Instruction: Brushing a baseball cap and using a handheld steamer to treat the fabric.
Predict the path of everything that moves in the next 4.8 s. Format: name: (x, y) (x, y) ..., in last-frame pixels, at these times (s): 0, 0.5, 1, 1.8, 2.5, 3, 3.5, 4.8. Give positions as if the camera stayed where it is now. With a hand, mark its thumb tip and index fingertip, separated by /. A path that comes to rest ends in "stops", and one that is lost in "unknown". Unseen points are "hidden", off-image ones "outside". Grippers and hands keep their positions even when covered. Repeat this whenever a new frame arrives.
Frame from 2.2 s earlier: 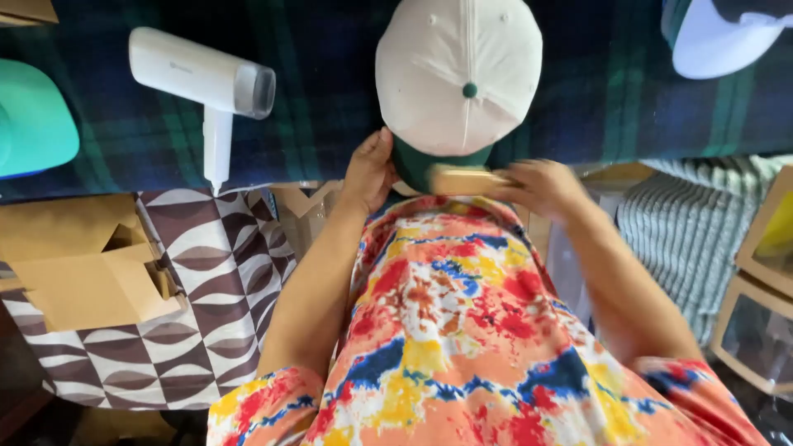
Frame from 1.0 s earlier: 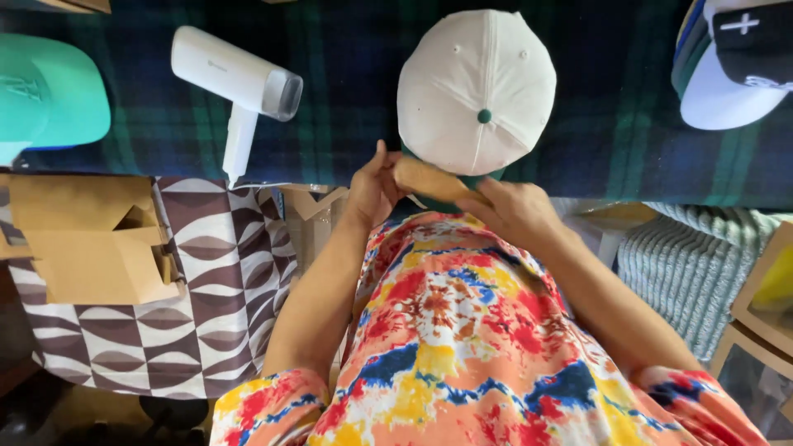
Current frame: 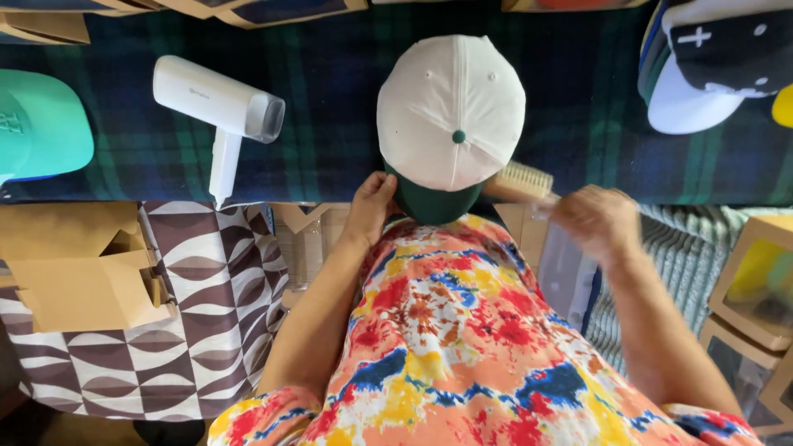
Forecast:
wooden bristle brush: (527, 190) (546, 184) (525, 161) (539, 75) (517, 67) (525, 52) (508, 82) (535, 127)
left hand: (393, 179)/(397, 183) (407, 191)/(406, 188) (397, 182)/(376, 162) (470, 179)/(436, 127) (467, 180)/(436, 129) (470, 184)/(438, 130) (472, 183)/(440, 134) (468, 180)/(440, 127)
right hand: (547, 211)/(567, 218) (558, 210)/(574, 225) (522, 194)/(511, 206) (557, 113)/(557, 103) (541, 84)/(522, 102) (551, 76)/(542, 83) (538, 121)/(536, 99) (538, 164)/(514, 180)

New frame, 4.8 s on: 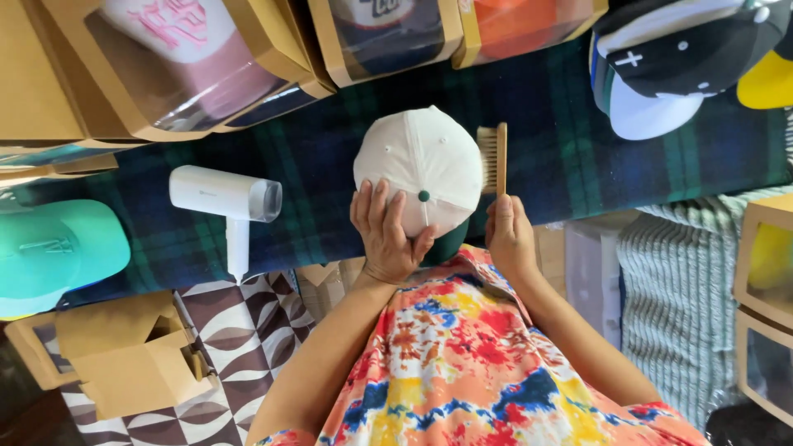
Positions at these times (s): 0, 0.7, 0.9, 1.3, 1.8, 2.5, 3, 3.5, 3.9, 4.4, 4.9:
white baseball cap with green brim: (419, 181) (420, 182) (415, 181) (419, 178) (424, 175) (428, 164) (418, 177) (418, 176) (416, 182) stops
wooden bristle brush: (498, 166) (452, 212) (498, 172) (488, 186) (473, 138) (389, 130) (379, 106) (376, 105) (348, 137) (420, 162) (418, 128)
left hand: (437, 232)/(402, 192) (439, 231)/(403, 192) (437, 231)/(399, 191) (439, 229)/(401, 190) (440, 231)/(403, 193) (407, 153)/(371, 121) (366, 123)/(369, 103) (358, 101)/(362, 103) (326, 167)/(328, 134) (386, 186)/(402, 157) (394, 163)/(394, 121)
right hand: (508, 198)/(491, 215) (465, 245)/(476, 238) (505, 207)/(488, 220) (501, 216)/(482, 233) (491, 169)/(491, 180) (434, 216)/(420, 187) (437, 211)/(440, 205) (438, 211)/(442, 205) (456, 193)/(465, 191) (461, 192)/(468, 191) (457, 171)/(465, 170)

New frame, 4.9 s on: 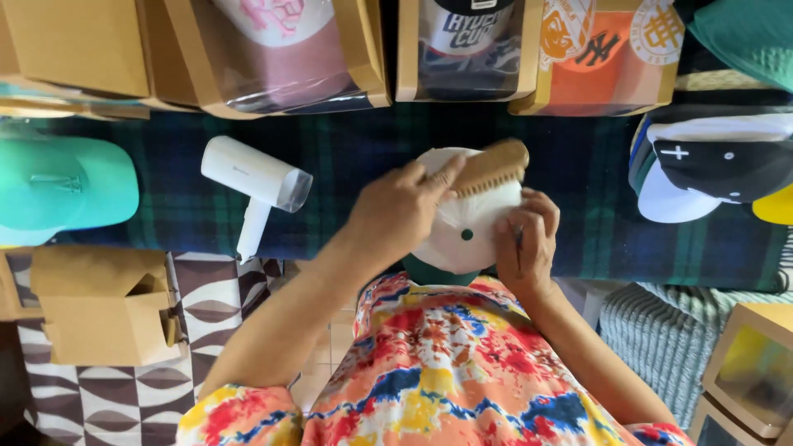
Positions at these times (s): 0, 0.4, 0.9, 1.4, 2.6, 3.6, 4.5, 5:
wooden bristle brush: (482, 171) (410, 185) (464, 204) (405, 162) (466, 233) (488, 133) (397, 234) (398, 252)
left hand: (449, 197)/(461, 158) (389, 226)/(388, 191) (421, 248)/(444, 208) (381, 196)/(378, 162) (428, 270)/(445, 246) (463, 152)/(472, 139) (404, 266)/(384, 235) (422, 292)/(422, 285)
right hand: (504, 218)/(512, 220) (476, 202)/(480, 168) (522, 197)/(515, 173) (527, 189)/(523, 173) (521, 187)/(516, 164) (539, 190)/(528, 181) (539, 193)/(528, 184) (412, 304)/(412, 268)

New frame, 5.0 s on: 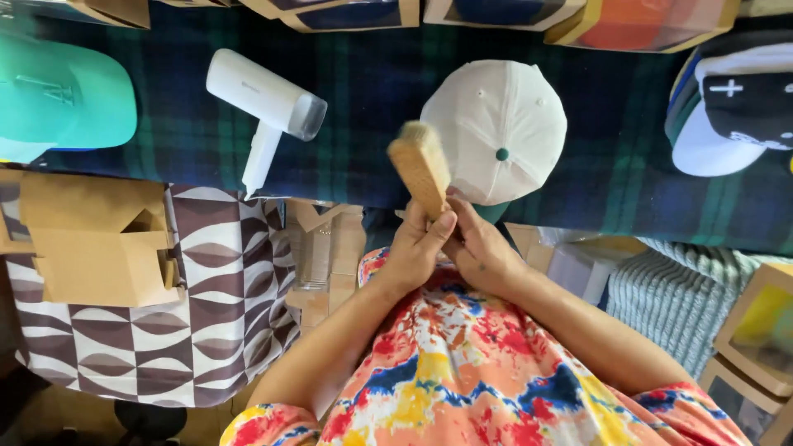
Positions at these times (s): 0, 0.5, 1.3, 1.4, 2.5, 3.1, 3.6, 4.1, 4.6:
wooden bristle brush: (423, 173) (439, 205) (499, 223) (584, 212) (537, 236) (464, 229) (433, 230) (450, 245) (460, 227)
left hand: (445, 219)/(445, 213) (379, 175)/(425, 183) (424, 180)/(427, 187) (424, 184)/(426, 191) (420, 179)/(422, 193) (397, 171)/(424, 190) (396, 164)/(426, 186) (421, 179)/(424, 187) (441, 204)/(434, 203)
right hand: (436, 228)/(437, 191) (474, 234)/(475, 223) (525, 237)/(538, 229) (597, 240)/(611, 247) (571, 261)/(586, 274) (488, 249)/(506, 253) (457, 245)/(479, 245) (472, 253)/(495, 249) (492, 232)/(508, 236)

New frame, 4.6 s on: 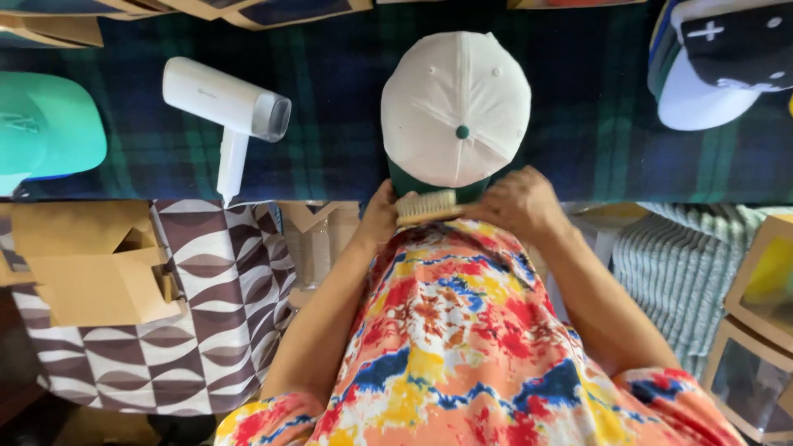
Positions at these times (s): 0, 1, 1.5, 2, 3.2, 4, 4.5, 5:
wooden bristle brush: (435, 211) (531, 149) (550, 140) (502, 144) (522, 86) (473, 168) (450, 209) (576, 173)
left hand: (416, 189)/(409, 188) (414, 189)/(408, 183) (413, 185)/(409, 180) (414, 185)/(408, 180) (415, 186)/(412, 177) (414, 189)/(411, 180) (382, 179)/(397, 179) (391, 172)/(395, 181)
right hand: (468, 211)/(485, 212) (556, 174)/(573, 183) (544, 180)/(564, 175) (504, 182)/(510, 176) (539, 111)/(529, 140) (504, 203)/(510, 206) (472, 242)/(491, 237) (583, 203)/(604, 218)

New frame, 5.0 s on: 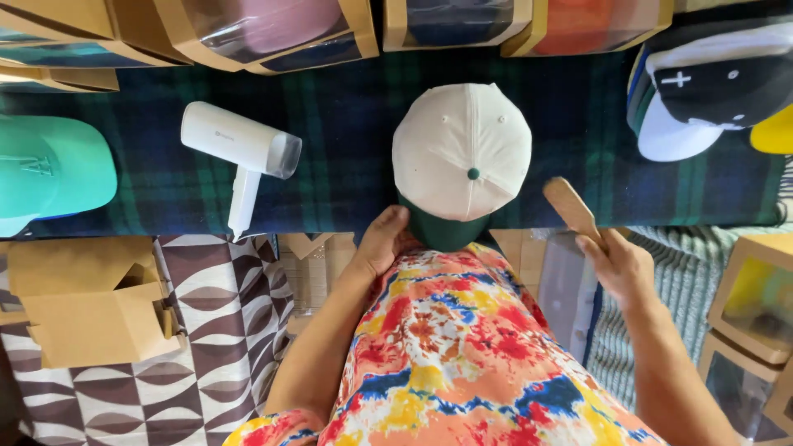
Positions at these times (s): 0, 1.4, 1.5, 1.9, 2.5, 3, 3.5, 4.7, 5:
white baseball cap with green brim: (460, 164) (461, 171) (464, 170) (418, 154) (356, 142) (525, 153) (497, 171) (502, 189) (507, 185)
wooden bristle brush: (575, 213) (578, 132) (582, 143) (582, 143) (582, 143) (586, 135) (589, 127) (477, 147) (494, 106)
left hand: (405, 210)/(407, 218) (401, 202)/(394, 190) (401, 188)/(392, 168) (348, 174)/(342, 136) (289, 164)/(277, 138) (472, 197)/(479, 193) (435, 186)/(432, 181) (451, 211)/(436, 195) (462, 208)/(453, 192)
right hand: (583, 240)/(601, 255) (549, 160)/(565, 140) (548, 134)/(517, 120) (485, 103)/(470, 104) (414, 84)/(415, 86) (604, 179)/(625, 129) (576, 135)/(575, 141) (504, 170)/(502, 181) (501, 131)/(496, 143)

